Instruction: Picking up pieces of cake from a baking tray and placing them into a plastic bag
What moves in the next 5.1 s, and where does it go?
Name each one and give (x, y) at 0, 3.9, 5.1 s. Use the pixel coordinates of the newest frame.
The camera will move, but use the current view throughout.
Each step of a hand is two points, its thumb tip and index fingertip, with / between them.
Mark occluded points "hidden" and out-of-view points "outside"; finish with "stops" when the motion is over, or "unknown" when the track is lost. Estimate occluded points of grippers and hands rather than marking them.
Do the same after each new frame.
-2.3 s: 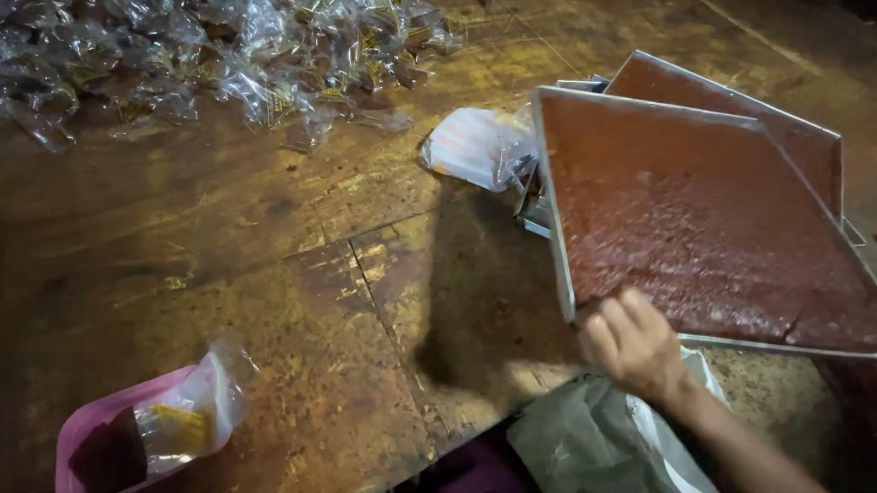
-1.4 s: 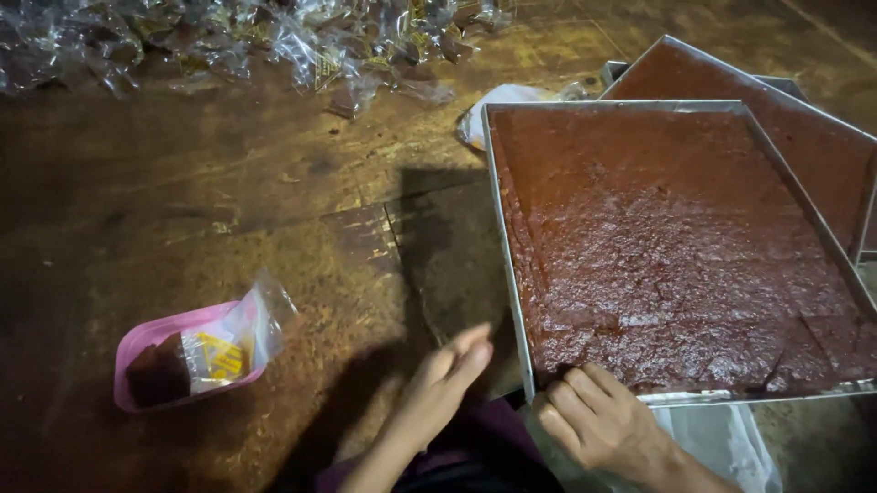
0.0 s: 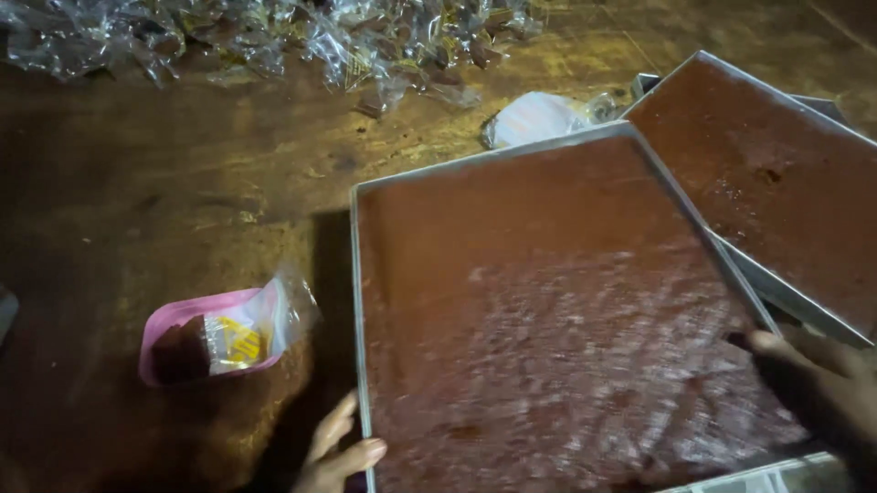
metal baking tray of brown cake: (548, 315) (454, 296) (454, 296)

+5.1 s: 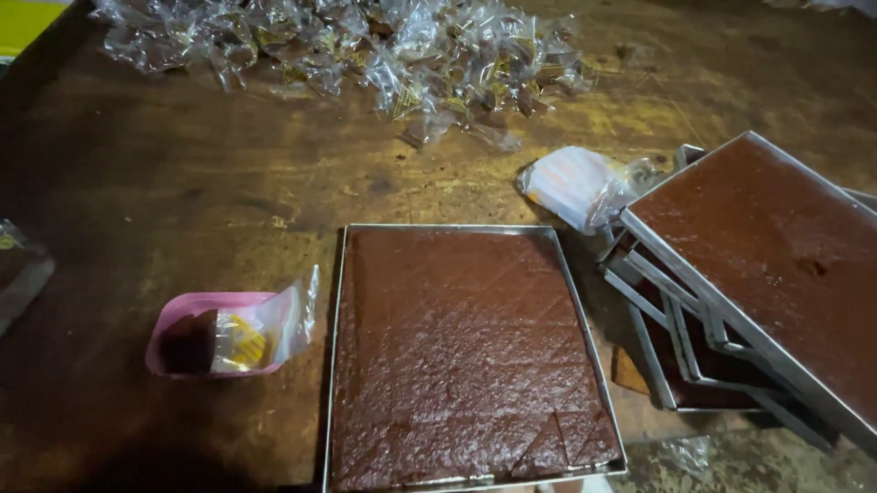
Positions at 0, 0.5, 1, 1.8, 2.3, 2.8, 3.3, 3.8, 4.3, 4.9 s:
brown cake piece: hidden hidden hidden hidden hidden hidden (356, 229) (363, 301) (386, 287) hidden
small clear plastic bag: hidden hidden hidden hidden hidden hidden (253, 311) (284, 264) (363, 265) hidden

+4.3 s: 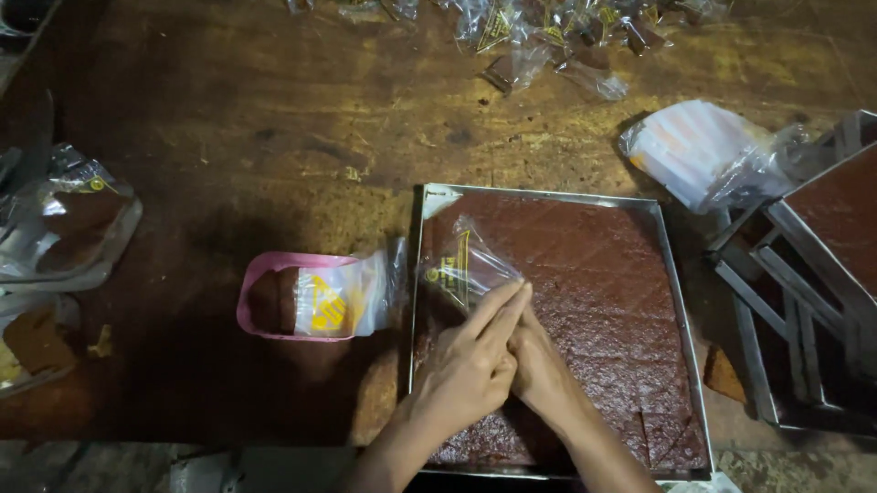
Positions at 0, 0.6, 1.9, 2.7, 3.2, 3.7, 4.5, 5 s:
brown cake piece: hidden (452, 212) (489, 282) hidden hidden hidden hidden hidden
brown cake piece: hidden hidden (488, 208) (508, 205) (513, 323) (497, 312) hidden hidden
brown cake piece: hidden hidden hidden (444, 241) (444, 241) (444, 241) (443, 235) (536, 284)
small clear plastic bag: hidden (344, 284) (478, 270) hidden hidden hidden hidden hidden
small clear plastic bag: hidden hidden hidden (339, 288) (345, 285) (479, 283) hidden hidden
left hand: (501, 351)/(523, 285) (347, 296)/(354, 269) (497, 355)/(513, 305) (329, 312)/(345, 302) (354, 330)/(375, 286) (493, 368)/(514, 297) (346, 303)/(352, 282) (327, 295)/(335, 280)
right hand: (500, 328)/(489, 312) (446, 221)/(440, 196) (528, 258)/(507, 260) (530, 222)/(515, 201) (528, 334)/(535, 300) (498, 331)/(504, 327) (446, 256)/(450, 245) (516, 306)/(531, 276)

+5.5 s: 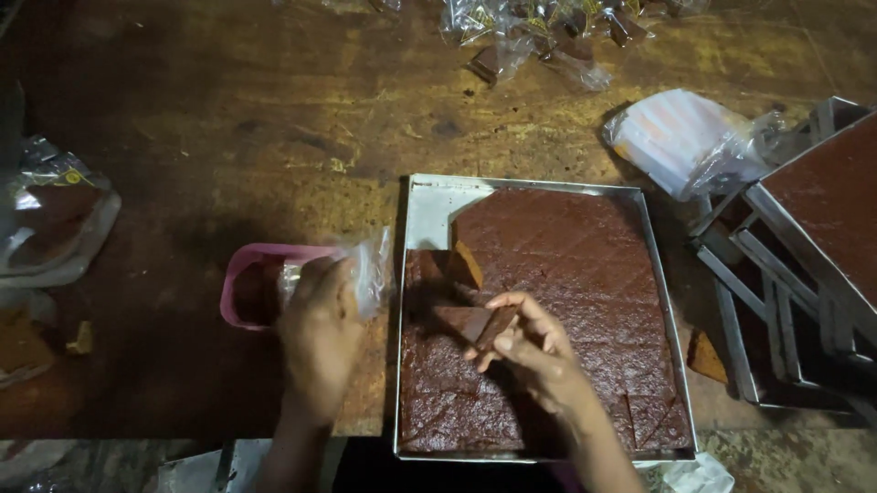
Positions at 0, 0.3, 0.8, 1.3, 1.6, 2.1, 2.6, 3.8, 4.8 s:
brown cake piece: (476, 323) (454, 321) (460, 298) (522, 264) hidden hidden hidden hidden hidden
brown cake piece: (465, 264) (465, 264) (465, 264) (467, 255) (468, 251) (474, 316) (468, 292) hidden hidden
brown cake piece: hidden hidden hidden hidden hidden hidden hidden (501, 267) (481, 292)
small clear plastic bag: (329, 274) (364, 269) (439, 284) (519, 263) hidden hidden hidden hidden hidden
small clear plastic bag: hidden hidden hidden hidden hidden (338, 277) (436, 281) hidden hidden
small clear plastic bag: hidden hidden hidden hidden hidden hidden hidden (324, 280) (463, 274)
left hand: (331, 300)/(349, 261) (411, 316)/(413, 268) (454, 348)/(486, 292) (352, 272)/(356, 250) (326, 282)/(334, 264) (346, 287)/(367, 268) (456, 349)/(474, 290) (324, 288)/(336, 270) (470, 345)/(484, 272)
right hand: (500, 342)/(490, 315) (465, 345)/(467, 315) (481, 322)/(480, 321) (518, 319)/(521, 313) (458, 284)/(490, 232) (498, 328)/(484, 289) (472, 305)/(487, 284) (520, 265)/(498, 252) (492, 318)/(499, 307)

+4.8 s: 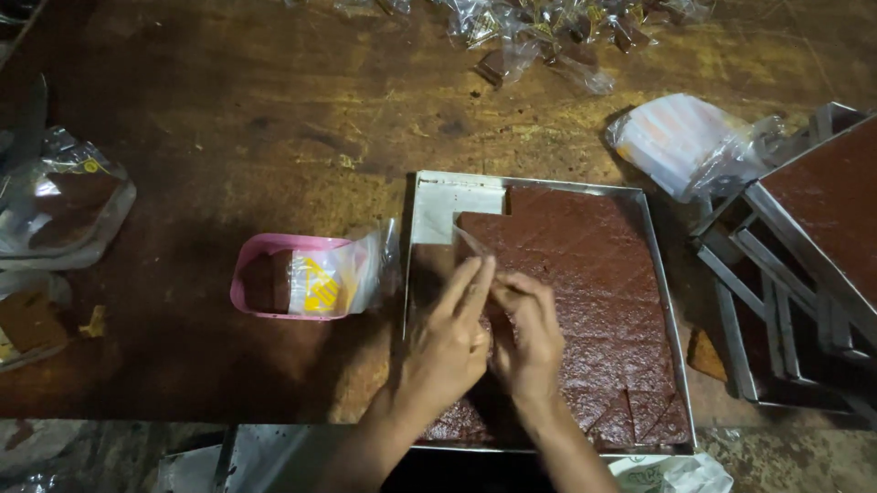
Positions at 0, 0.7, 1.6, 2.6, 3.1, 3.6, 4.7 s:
brown cake piece: (486, 281) (531, 80) hidden hidden hidden hidden hidden
brown cake piece: hidden hidden (529, 281) (458, 270) (474, 322) hidden hidden
brown cake piece: hidden hidden (524, 199) (524, 199) (524, 199) (519, 196) (477, 268)
small clear plastic bag: (469, 263) (521, 73) hidden hidden hidden hidden hidden
small clear plastic bag: hidden hidden (331, 269) (431, 264) (447, 303) hidden hidden
small clear plastic bag: hidden hidden hidden hidden hidden (346, 260) (466, 266)
left hand: (475, 333)/(490, 260) (355, 277)/(347, 224) (306, 274)/(329, 262) (459, 331)/(497, 274) (468, 336)/(511, 305) (344, 276)/(346, 262) (481, 347)/(517, 288)
right hand: (496, 307)/(504, 295) (529, 163)/(554, 109) (558, 296)/(561, 291) (503, 314)/(498, 292) (492, 340)/(481, 343) (527, 202)/(504, 197) (548, 246)/(502, 254)

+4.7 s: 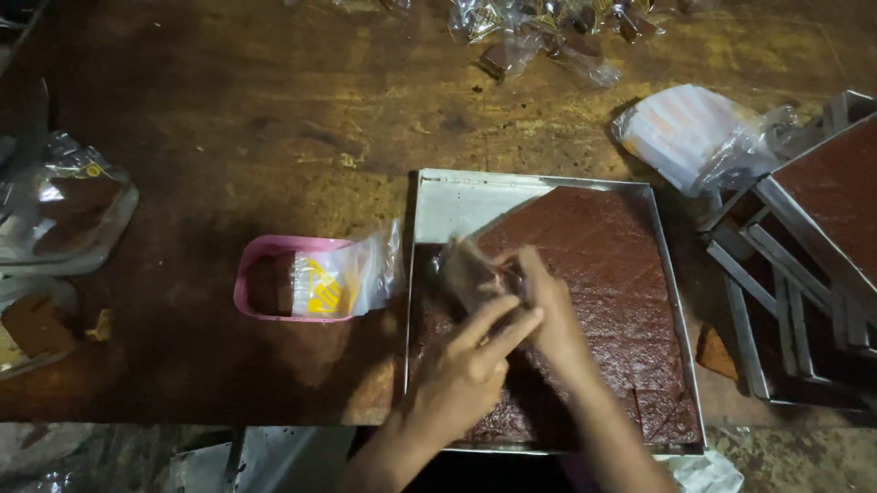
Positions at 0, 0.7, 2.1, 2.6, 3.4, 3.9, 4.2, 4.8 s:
brown cake piece: hidden (548, 200) (492, 273) hidden hidden hidden hidden hidden
brown cake piece: hidden hidden hidden (501, 234) (495, 296) (475, 331) (490, 303) hidden
small clear plastic bag: hidden (341, 267) (474, 274) hidden hidden hidden hidden hidden
small clear plastic bag: hidden hidden hidden hidden (333, 270) (360, 264) (448, 279) hidden
left hand: (484, 354)/(520, 294) (324, 270)/(329, 266) (484, 342)/(510, 291) (369, 273)/(353, 238) (338, 278)/(341, 284) (401, 294)/(410, 269) (466, 338)/(489, 285) (365, 278)/(357, 245)
right hand: (552, 251)/(506, 259) (554, 205)/(548, 202) (514, 277)/(514, 278) (479, 230)/(501, 223) (526, 298)/(509, 282) (505, 361)/(489, 313) (472, 331)/(489, 301) (514, 223)/(518, 213)

